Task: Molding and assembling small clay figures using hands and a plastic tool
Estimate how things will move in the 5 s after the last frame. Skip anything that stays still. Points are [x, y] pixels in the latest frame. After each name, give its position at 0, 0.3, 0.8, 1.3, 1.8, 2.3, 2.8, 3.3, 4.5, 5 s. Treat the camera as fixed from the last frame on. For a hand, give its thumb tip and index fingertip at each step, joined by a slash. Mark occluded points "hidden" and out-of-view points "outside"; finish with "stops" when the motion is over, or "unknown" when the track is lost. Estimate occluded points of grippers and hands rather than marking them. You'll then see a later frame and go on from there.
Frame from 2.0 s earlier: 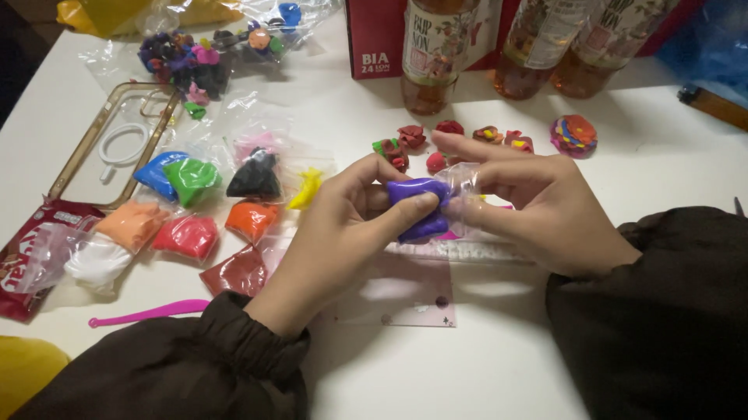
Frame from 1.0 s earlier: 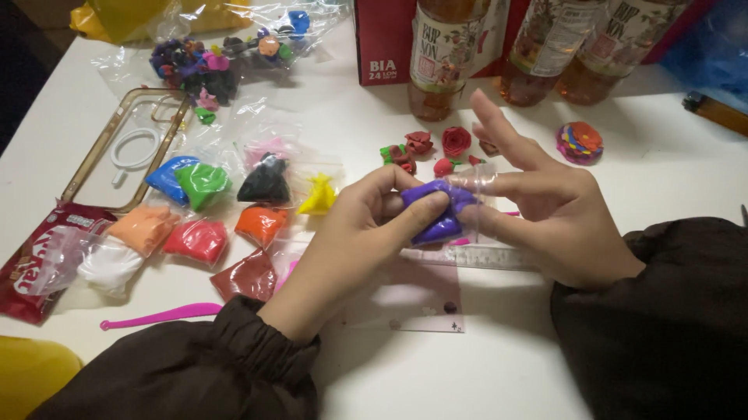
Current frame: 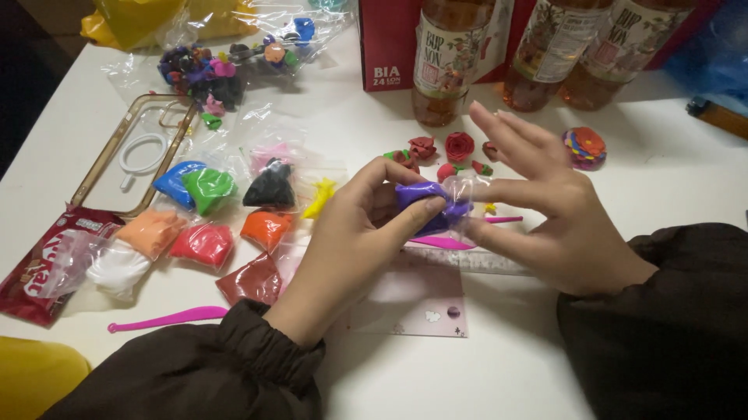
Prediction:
clear zip bag of purple clay: [432, 207] [437, 203] [435, 206] [437, 197] [420, 194] [431, 216] [409, 210] [410, 220] [421, 221] [422, 227]
small piece of purple clay: hidden [474, 182] [484, 190] [514, 148] [475, 180] [503, 168] [502, 166] [486, 216] [485, 215] [475, 252]
left hand: [437, 202]/[423, 192] [440, 202]/[431, 178] [443, 210]/[434, 179] [438, 202]/[428, 171] [430, 201]/[430, 179] [443, 213]/[432, 199] [415, 204]/[426, 194] [443, 213]/[446, 207] [436, 205]/[448, 172] [442, 218]/[454, 171]
right hand: [464, 219]/[454, 193] [478, 194]/[474, 195] [472, 204]/[457, 189] [512, 154]/[491, 155] [467, 209]/[449, 183] [491, 176]/[478, 175] [500, 170]/[484, 155] [458, 220]/[457, 237] [481, 222]/[440, 202] [475, 252]/[429, 225]

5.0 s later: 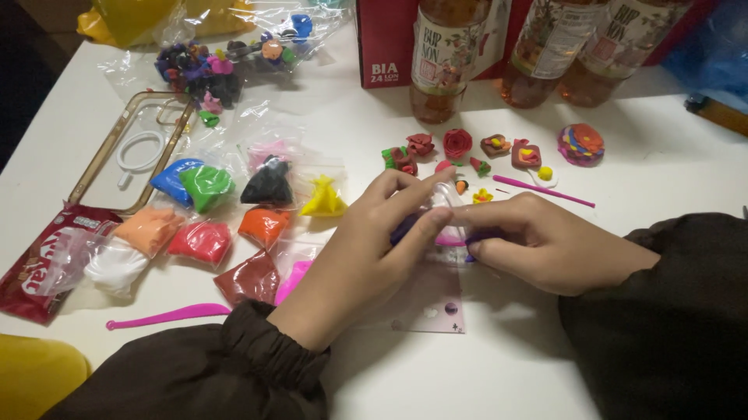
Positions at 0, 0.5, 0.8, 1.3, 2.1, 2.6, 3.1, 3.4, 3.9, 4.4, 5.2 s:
clear zip bag of purple clay: [421, 222] [396, 197] [406, 208] [423, 222] [431, 233] [429, 232] [433, 231] [435, 235] [437, 235] [424, 229] [419, 223]
small piece of purple clay: [473, 247] [509, 182] [485, 207] [498, 200] [493, 204] [492, 208] [493, 210] [491, 210] [493, 208] [491, 207] [498, 208]
left hand: [441, 212]/[452, 166] [419, 180]/[423, 186] [436, 193]/[433, 207] [432, 189]/[447, 196] [434, 197]/[443, 204] [439, 198]/[442, 207] [443, 202]/[441, 213] [444, 204]/[441, 217] [452, 208]/[441, 223] [433, 204]/[433, 204] [420, 189]/[422, 200]
right hand: [474, 247]/[427, 220] [490, 184]/[461, 180] [455, 223]/[450, 219] [464, 210]/[466, 213] [464, 214]/[462, 218] [459, 216]/[458, 218] [459, 218]/[460, 223] [460, 219]/[463, 226] [459, 218]/[464, 223] [459, 216]/[458, 221] [466, 215]/[454, 221]

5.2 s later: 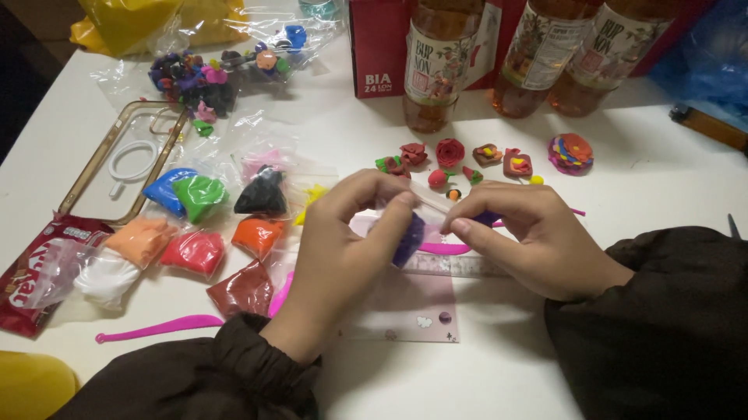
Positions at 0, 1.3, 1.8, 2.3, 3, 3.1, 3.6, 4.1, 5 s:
clear zip bag of purple clay: [408, 233] [420, 260] [428, 263] [385, 223] [262, 183] [256, 192] [229, 238] stops
small piece of purple clay: [486, 218] [484, 223] [489, 220] [479, 202] [483, 210] [486, 213] [468, 192] [485, 198] [451, 231]
left hand: [409, 200]/[411, 211] [438, 224]/[431, 236] [432, 219]/[435, 237] [370, 176]/[391, 200] [274, 155]/[259, 177] [264, 166]/[248, 174] [438, 227]/[427, 213] [447, 232]/[421, 234] [445, 238]/[429, 246]
right hand: [455, 225]/[444, 231] [455, 233]/[447, 240] [455, 231]/[457, 244] [465, 204]/[442, 191] [480, 214]/[471, 210] [471, 222]/[474, 213] [470, 198]/[451, 189] [485, 210]/[477, 210] [465, 220]/[454, 253]

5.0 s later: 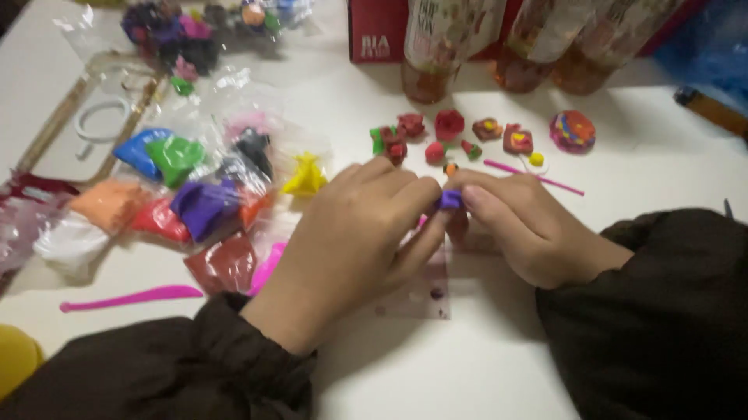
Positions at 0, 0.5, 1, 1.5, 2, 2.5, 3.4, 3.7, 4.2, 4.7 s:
small piece of purple clay: [450, 201] [450, 194] [468, 162] [452, 201] [436, 217] [443, 199] [426, 180] [406, 179] [445, 207] [453, 216]
left hand: [444, 208]/[426, 215] [435, 211]/[430, 200] [452, 214]/[409, 221] [452, 211]/[410, 205] [445, 225]/[422, 218] [436, 210]/[419, 216] [430, 162]/[412, 185] [412, 172]/[406, 178] [451, 195]/[424, 217] [474, 216]/[427, 233]
right hand: [466, 189]/[452, 225] [443, 206]/[435, 198] [466, 169]/[466, 191] [471, 193]/[444, 222] [440, 224]/[447, 242] [436, 213]/[430, 187] [632, 365]/[602, 332] outside/[615, 394] [582, 400]/[606, 347] outside/[631, 382]

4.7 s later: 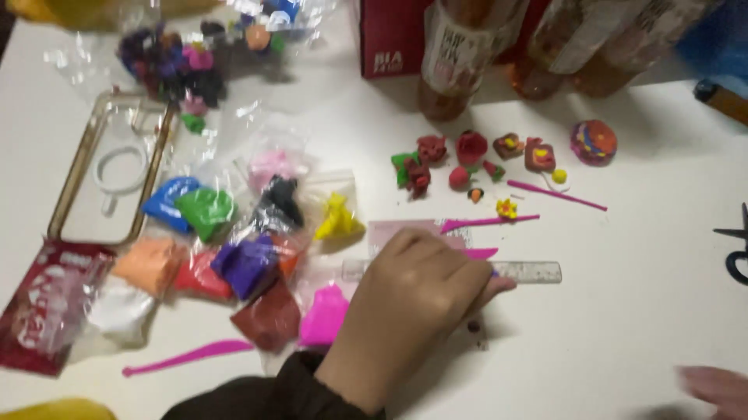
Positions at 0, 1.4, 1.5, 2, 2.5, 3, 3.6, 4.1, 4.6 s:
small piece of purple clay: [494, 274] [418, 239] [425, 228] [431, 218] [434, 219] [436, 219] [438, 216] [436, 217] [430, 216]
left hand: [515, 276]/[469, 290] [406, 207]/[415, 174] [413, 215]/[422, 172] [423, 230]/[429, 174] [434, 229]/[436, 176] [436, 226]/[429, 164] [430, 227]/[434, 166] [445, 228]/[433, 161] [442, 225]/[420, 159]
right hand: [646, 406]/[637, 369] [418, 248]/[405, 217] [422, 237]/[414, 211] [430, 229]/[419, 208] [431, 236]/[416, 214] [461, 218]/[426, 207] [440, 226]/[431, 215] [444, 212]/[438, 212] [442, 214]/[433, 206]

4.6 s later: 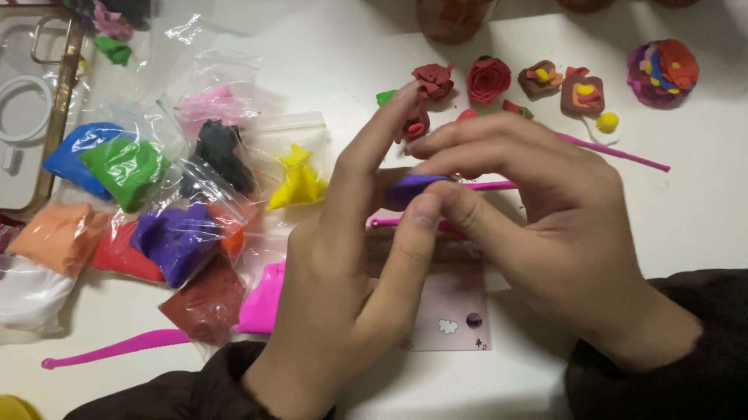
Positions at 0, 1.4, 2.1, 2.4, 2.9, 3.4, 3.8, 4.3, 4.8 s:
small piece of purple clay: [415, 188] [417, 204] [404, 191] [396, 184] [393, 180] [424, 173] [429, 174] [429, 177] [436, 188]
left hand: [430, 204]/[399, 99] [389, 187]/[386, 89] [428, 194]/[414, 102] [417, 185]/[416, 110] [417, 183]/[411, 87] [356, 159]/[409, 82] [339, 150]/[410, 84] [338, 151]/[420, 81] [348, 153]/[428, 85]
right hand: [435, 184]/[423, 172] [405, 222]/[399, 187] [420, 213]/[421, 178] [421, 212]/[407, 156] [428, 211]/[405, 157] [420, 193]/[409, 148] [426, 185]/[418, 152] [425, 190]/[408, 155] [422, 195]/[410, 175]

